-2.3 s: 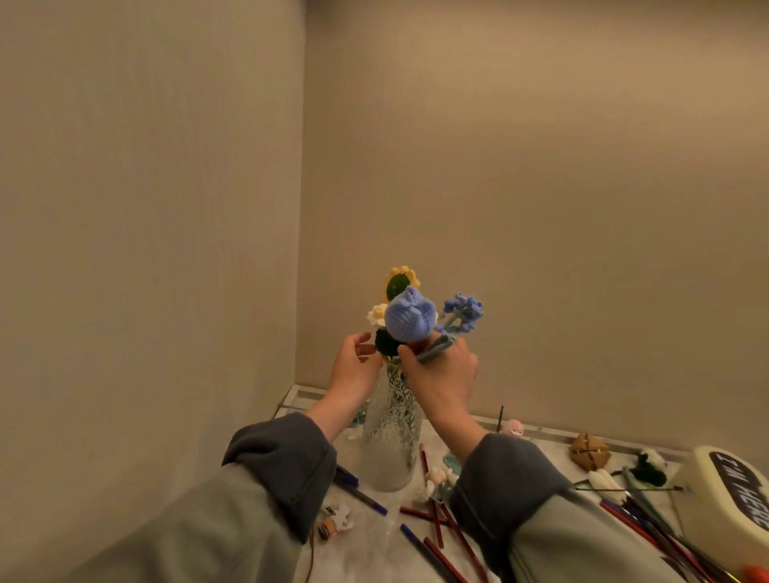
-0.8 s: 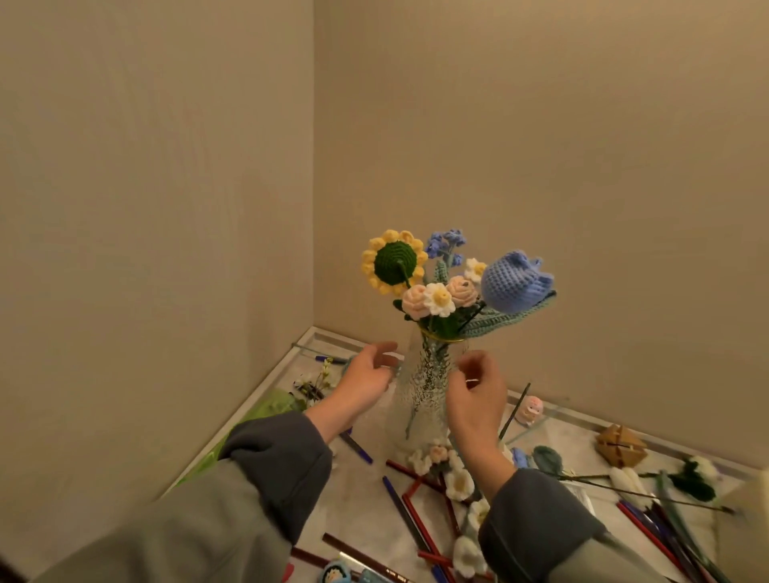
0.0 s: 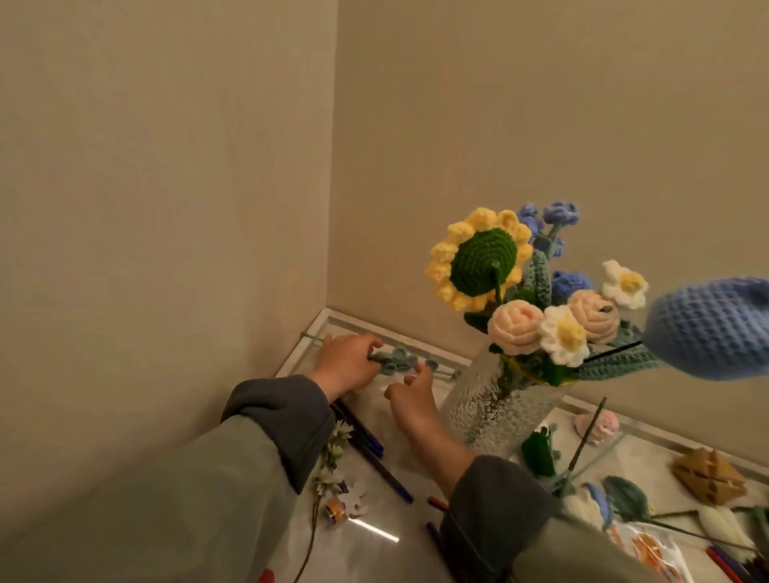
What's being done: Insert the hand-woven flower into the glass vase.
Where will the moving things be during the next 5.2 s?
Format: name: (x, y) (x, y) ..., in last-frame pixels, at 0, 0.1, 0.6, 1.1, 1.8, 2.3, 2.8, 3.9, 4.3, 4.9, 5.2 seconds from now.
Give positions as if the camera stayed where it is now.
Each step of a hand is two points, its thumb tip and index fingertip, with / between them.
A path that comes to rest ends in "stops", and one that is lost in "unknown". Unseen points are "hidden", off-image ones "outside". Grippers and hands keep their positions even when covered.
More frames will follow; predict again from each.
crochet eucalyptus sprig: (399, 359) (400, 362) (405, 322) (378, 391) (749, 302) outside outside (712, 372) stops
white crochet lily of the valley: outside outside outside outside outside outside outside outside outside outside (592, 562)
left hand: (378, 361)/(383, 340) (379, 365)/(382, 351) (381, 310)/(374, 328) (349, 430)/(354, 440) (523, 392)/(532, 362) (564, 387)/(567, 295) (556, 310)/(587, 275) (571, 496)/(582, 471) outside/(576, 539) (564, 557)/(577, 551) outside/(528, 540)
right hand: (390, 388)/(415, 357) (391, 391)/(414, 359) (389, 361)/(415, 324) (378, 408)/(374, 384) (631, 343)/(630, 313) outside outside (628, 480)/(621, 464) (630, 557)/(617, 529) (635, 560)/(621, 526) (612, 554)/(582, 503)

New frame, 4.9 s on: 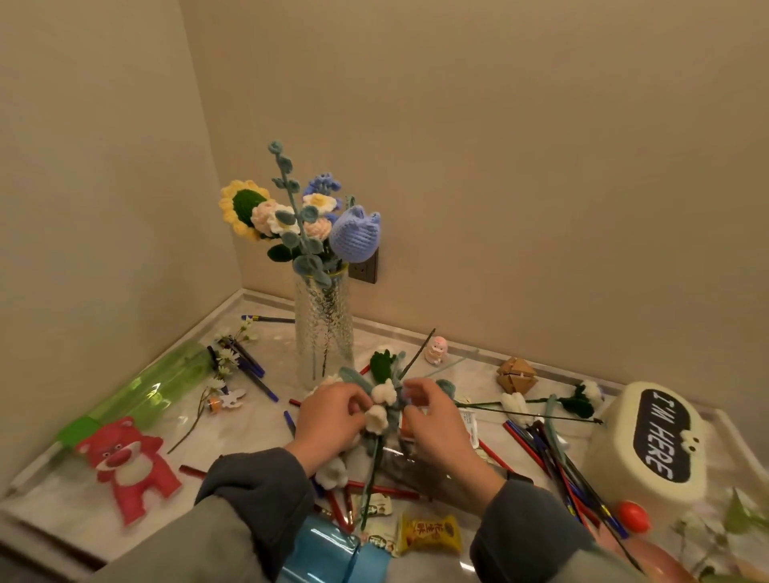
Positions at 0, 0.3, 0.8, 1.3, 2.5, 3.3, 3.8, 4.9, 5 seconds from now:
white crochet lily of the valley: (380, 409) (374, 406) (375, 348) (374, 341) (503, 292) (479, 145) (425, 193) (200, 243) (200, 243)
left hand: (366, 413)/(371, 405) (364, 452)/(356, 416) (335, 377)/(352, 371) (324, 368)/(350, 349) (354, 277)/(357, 219) (325, 236)/(345, 186) (327, 243)/(333, 190) (338, 258)/(355, 221) (315, 280)/(327, 249)
right hand: (408, 405)/(399, 383) (393, 403)/(382, 377) (397, 383)/(391, 343) (384, 362)/(396, 356) (425, 332)/(416, 326) (375, 185)/(370, 207) (348, 244)/(348, 263) (349, 323)/(339, 317) (356, 323)/(346, 312)

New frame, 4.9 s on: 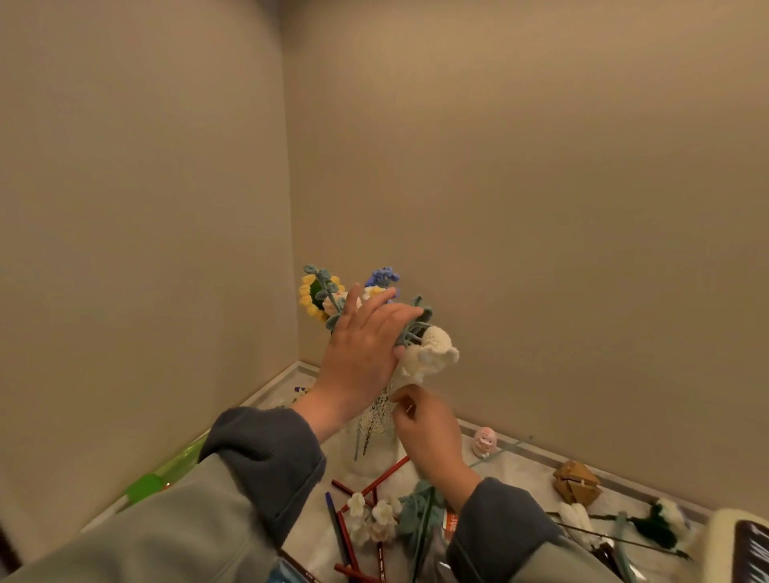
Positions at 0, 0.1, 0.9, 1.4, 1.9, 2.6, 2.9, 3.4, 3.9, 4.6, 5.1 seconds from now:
textured glass vase: (374, 427) (374, 427) (366, 419) (355, 408) (356, 402) stops
white and pink crochet blossom sprig: (371, 517) (371, 517) (371, 517) (371, 517) (371, 517) (410, 429) (452, 357) (481, 333) (456, 396) (433, 411) (455, 347)
white crochet rose: (427, 453) (427, 453) (427, 453) (427, 453) (427, 453) (427, 453) (427, 453) (427, 453) (427, 453) (425, 446) (490, 350)
left hand: (395, 343)/(412, 313) (374, 363)/(387, 336) (359, 393)/(357, 365) (356, 384)/(356, 352) (348, 475)/(346, 445) (389, 462)/(407, 429) (444, 404)/(455, 391) (436, 381)/(449, 394) (398, 432)/(405, 450) (390, 458)/(400, 474) (408, 407)/(422, 420)
right hand: (399, 405)/(390, 398) (405, 406)/(396, 394) (399, 417)/(384, 373) (385, 431)/(378, 386) (366, 545)/(374, 492) (417, 416)/(417, 395) (447, 346)/(462, 331) (482, 331)/(471, 313) (482, 414)/(462, 408) (428, 496)/(439, 498) (459, 426)/(454, 432)

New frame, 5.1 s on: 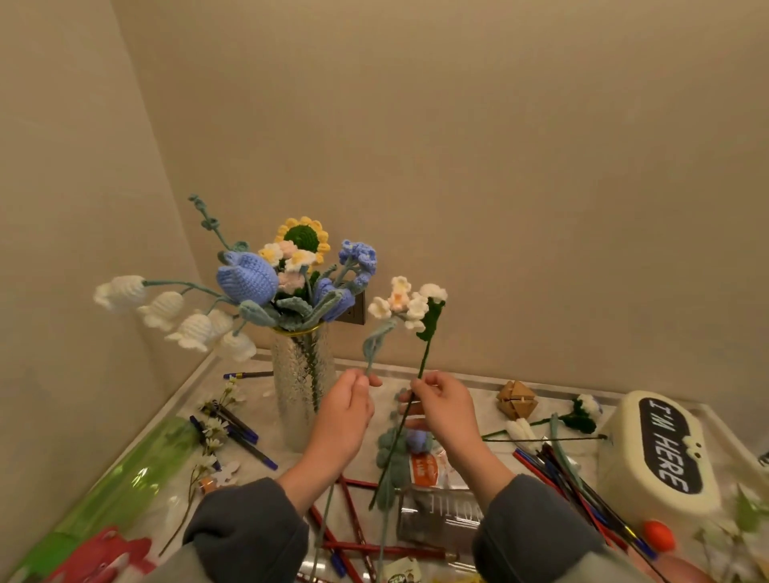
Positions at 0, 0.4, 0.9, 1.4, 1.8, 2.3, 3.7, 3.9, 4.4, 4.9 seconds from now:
white and pink crochet blossom sprig: (400, 303) (344, 225) (219, 100) (172, 56) (220, 101) (275, 257) (272, 306) stops
white crochet rose: (433, 297) (471, 217) (429, 126) (407, 139) (388, 149) (345, 246) (357, 288) stops
left hand: (360, 376)/(378, 386) (326, 319)/(350, 315) (241, 220)/(267, 212) (224, 181)/(252, 176) (249, 199)/(277, 196) (284, 291)/(292, 279) (300, 345)/(271, 335) (340, 374)/(317, 366) (418, 448)/(410, 430) (442, 445)/(449, 444)
right hand: (416, 381)/(411, 388) (403, 309)/(400, 304) (353, 223)/(355, 222) (343, 221)/(340, 215) (335, 241)/(333, 239) (320, 293)/(333, 301) (355, 340)/(351, 325) (397, 364)/(392, 353) (450, 434)/(444, 425) (488, 454)/(481, 438)

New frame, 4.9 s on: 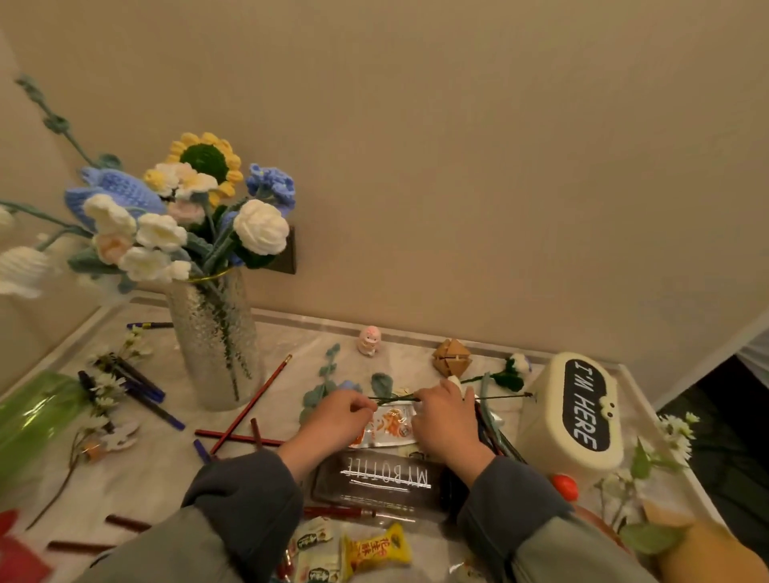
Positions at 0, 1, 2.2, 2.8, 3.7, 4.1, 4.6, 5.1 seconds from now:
blue crochet rose: (350, 388) (482, 255) (456, 296) (413, 147) hidden outside outside (133, 88)
blue and white crochet rose: (518, 365) (518, 365) (526, 333) (556, 131) outside outside (234, 43) (250, 100)
left hand: (372, 405)/(380, 404) (450, 302)/(458, 326) (420, 347)/(423, 354) (412, 240)/(401, 260) outside outside (112, 14)/(146, 10) (183, 172)/(168, 166)
right hand: (418, 414)/(414, 397) (486, 348)/(482, 338) (468, 350)/(461, 349) (458, 198)/(450, 183) outside (216, 41)/(206, 44) (197, 149)/(202, 164) (201, 192)/(233, 211)

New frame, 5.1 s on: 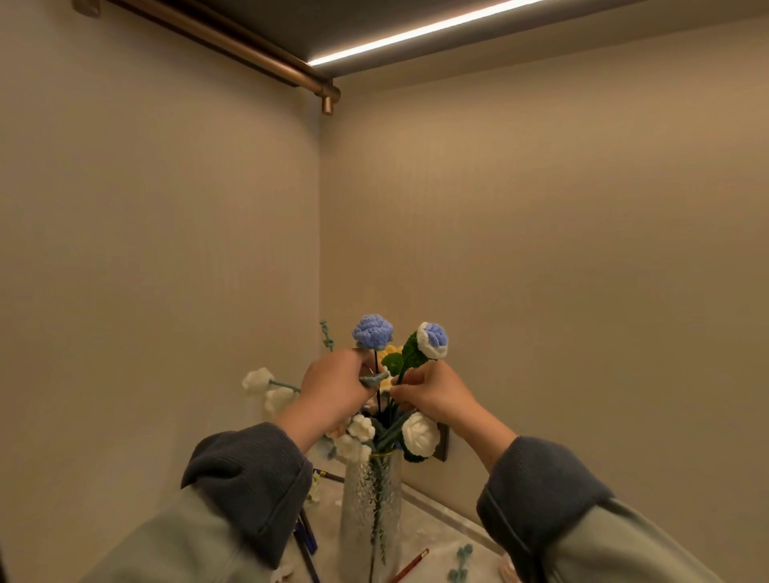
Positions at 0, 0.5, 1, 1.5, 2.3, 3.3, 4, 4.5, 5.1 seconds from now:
blue crochet rose: (373, 332) (386, 381) stops
blue and white crochet rose: (433, 339) (445, 352) (411, 389) (418, 386) stops
left hand: (384, 377)/(377, 373) (395, 340)/(405, 318) (369, 362)/(394, 361) (410, 357)/(427, 336) outside outside outside outside outside
right hand: (391, 391)/(407, 407) (411, 351)/(447, 299) (411, 376)/(400, 369) (466, 374)/(451, 347) outside outside outside outside outside

